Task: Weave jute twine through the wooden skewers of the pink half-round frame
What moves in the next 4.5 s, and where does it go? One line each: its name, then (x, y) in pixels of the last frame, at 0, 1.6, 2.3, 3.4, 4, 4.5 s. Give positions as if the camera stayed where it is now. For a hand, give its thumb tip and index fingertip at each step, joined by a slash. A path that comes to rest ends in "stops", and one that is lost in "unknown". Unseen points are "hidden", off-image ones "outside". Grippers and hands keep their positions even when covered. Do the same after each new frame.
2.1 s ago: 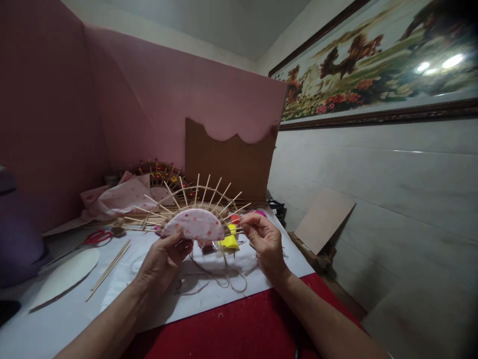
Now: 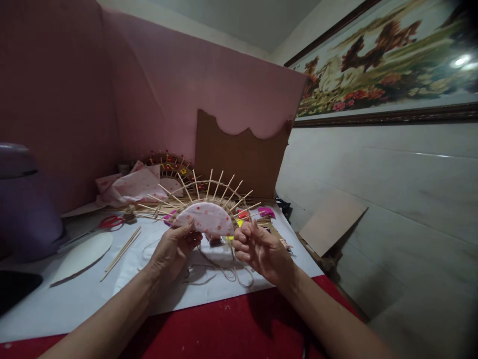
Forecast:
right hand: (251, 224)/(252, 237) (246, 229)/(250, 236) (264, 216)/(261, 231) (264, 217)/(259, 230) (264, 216)/(257, 223) (273, 214)/(264, 222)

